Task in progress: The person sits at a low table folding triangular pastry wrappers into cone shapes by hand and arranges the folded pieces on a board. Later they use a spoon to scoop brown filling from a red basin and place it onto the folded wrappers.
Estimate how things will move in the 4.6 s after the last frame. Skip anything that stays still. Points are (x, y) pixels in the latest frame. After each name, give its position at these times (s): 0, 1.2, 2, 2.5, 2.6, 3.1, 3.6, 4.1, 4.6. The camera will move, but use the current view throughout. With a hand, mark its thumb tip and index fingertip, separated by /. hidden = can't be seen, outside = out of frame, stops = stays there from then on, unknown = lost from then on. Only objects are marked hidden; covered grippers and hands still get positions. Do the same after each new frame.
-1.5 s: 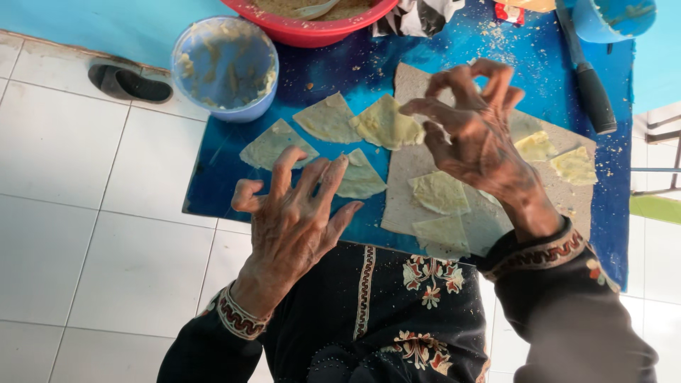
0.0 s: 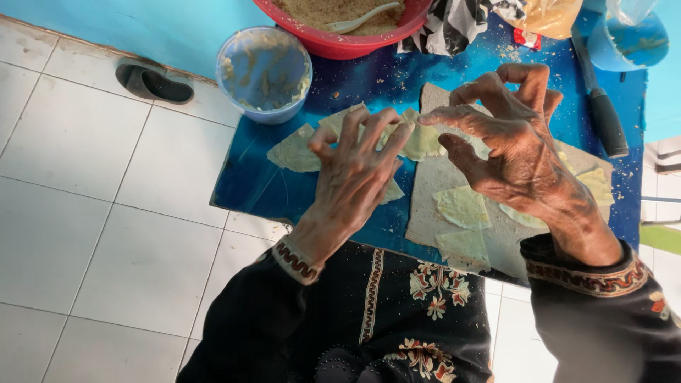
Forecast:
periwinkle plastic cup of paste: (264, 73) (318, 125) (327, 133) (478, 124) (534, 108) (529, 73) (542, 89) stops
left hand: (388, 160)/(408, 127) (316, 158)/(316, 127) (354, 172)/(297, 108) (462, 174)/(467, 77) (505, 158)/(527, 59) (504, 115)/(521, 31) (500, 134)/(545, 83) (445, 242)/(439, 208) (439, 234)/(444, 207)
right hand: (448, 147)/(428, 127) (341, 166)/(314, 152) (369, 183)/(344, 177) (540, 223)/(567, 205) (574, 216)/(597, 201) (568, 185)/(568, 177) (515, 216)/(508, 193) (479, 222)/(467, 189) (516, 239)/(501, 217)

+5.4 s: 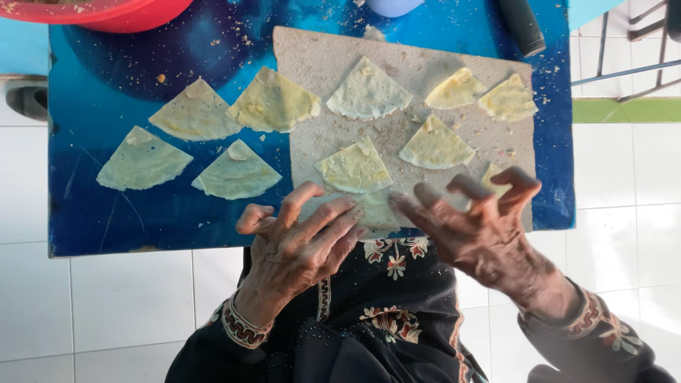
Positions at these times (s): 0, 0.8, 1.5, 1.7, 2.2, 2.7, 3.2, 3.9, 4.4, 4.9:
left hand: (357, 227)/(352, 213) (421, 210)/(412, 160) (432, 211)/(425, 168) (460, 257)/(467, 207) (467, 248)/(469, 202) (477, 245)/(482, 196) (281, 202)/(251, 175) (142, 151)/(74, 110) (161, 152)/(93, 113) (164, 154)/(100, 120)
right hand: (420, 206)/(397, 198) (451, 152)/(424, 122) (523, 199)/(494, 177) (505, 196)/(484, 173) (516, 193)/(491, 172) (561, 208)/(553, 187) (400, 125)/(376, 102) outside (498, 30)/outside (306, 6)/outside

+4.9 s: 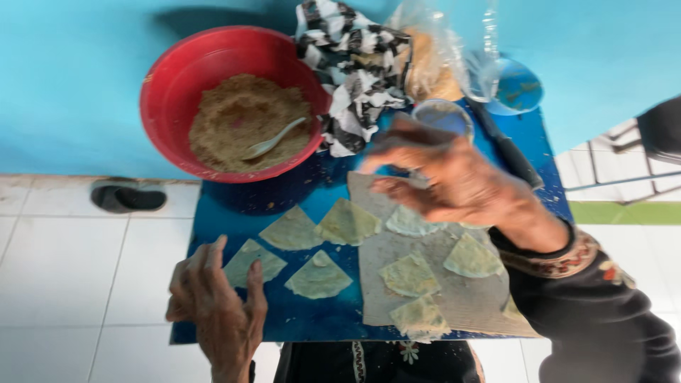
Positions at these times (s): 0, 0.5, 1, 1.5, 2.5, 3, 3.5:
red basin of brown filling: (234, 104) (234, 104) (242, 102) (249, 112) (260, 119) (257, 120) (261, 127)
white plastic spoon: (273, 139) (273, 139) (273, 139) (272, 150) (264, 135) (257, 149) (342, 200)
black and white striped plastic bag: (351, 72) (350, 74) (360, 96) stops
left hand: (259, 267)/(222, 243) (275, 268)/(231, 242) (218, 152)/(189, 142) (233, 190)/(208, 178) (231, 191)/(208, 180) (226, 192)/(206, 180) (236, 187)/(208, 175)
right hand: (389, 183)/(369, 163) (410, 94)/(399, 76) (320, 171)/(301, 160) (311, 142)/(300, 134) (292, 125)/(275, 120) (285, 136)/(275, 132) (388, 182)/(373, 179)

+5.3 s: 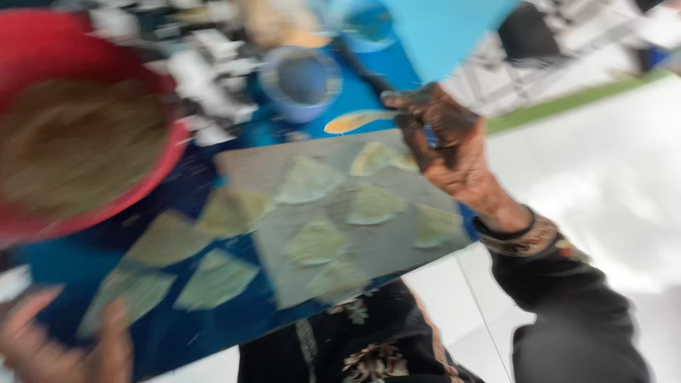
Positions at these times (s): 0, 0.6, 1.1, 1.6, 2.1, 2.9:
white plastic spoon: (360, 120) (84, 165) (79, 152) (79, 154) (83, 151) (170, 145)
left hand: (118, 293)/(38, 285) (142, 289)/(50, 275) (147, 286)/(56, 271) (147, 286)/(58, 271) (146, 284)/(56, 271) (141, 286)/(56, 277)
right hand: (401, 119)/(392, 110) (107, 146)/(103, 150) (107, 124)/(139, 130) (93, 118)/(99, 125) (112, 131)/(104, 115) (220, 110)/(210, 116)

